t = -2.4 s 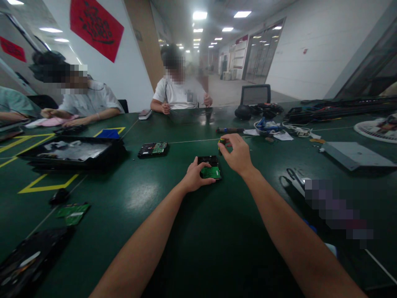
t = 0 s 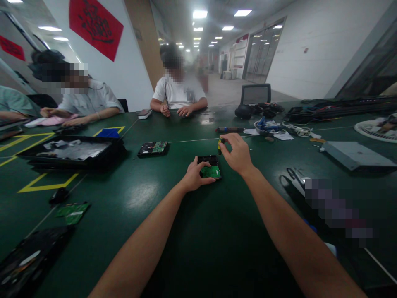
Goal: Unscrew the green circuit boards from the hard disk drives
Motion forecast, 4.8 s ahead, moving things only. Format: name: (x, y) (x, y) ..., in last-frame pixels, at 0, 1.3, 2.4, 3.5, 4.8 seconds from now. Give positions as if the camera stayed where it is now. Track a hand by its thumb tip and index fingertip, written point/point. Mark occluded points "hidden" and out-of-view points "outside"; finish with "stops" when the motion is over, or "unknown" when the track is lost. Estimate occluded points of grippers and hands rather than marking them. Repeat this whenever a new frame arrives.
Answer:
yellow and black screwdriver: (220, 145) (222, 143) (226, 144) (239, 160) (238, 160)
right hand: (222, 143)/(220, 138) (221, 144)/(220, 139) (219, 147)/(223, 138) (238, 164)/(236, 162) (236, 162)/(236, 163)

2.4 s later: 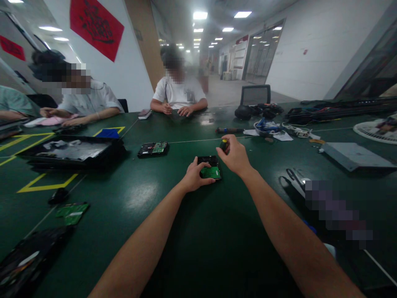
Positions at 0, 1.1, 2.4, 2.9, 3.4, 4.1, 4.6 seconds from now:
yellow and black screwdriver: (225, 145) (238, 160) stops
right hand: (219, 148)/(222, 139) (237, 165)/(235, 163) stops

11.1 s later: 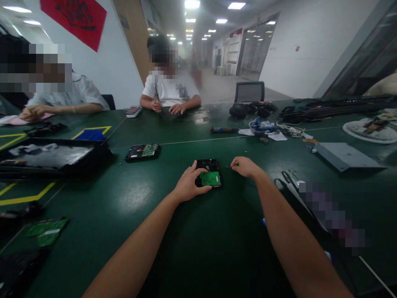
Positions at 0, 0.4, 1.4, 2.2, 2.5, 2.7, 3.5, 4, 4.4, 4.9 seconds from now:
yellow and black screwdriver: (236, 164) (238, 163) (234, 163) (239, 146) (224, 149) stops
right hand: (234, 167)/(232, 167) (238, 167)/(234, 165) (232, 166)/(231, 167) (232, 151)/(232, 142) (218, 152)/(220, 143) stops

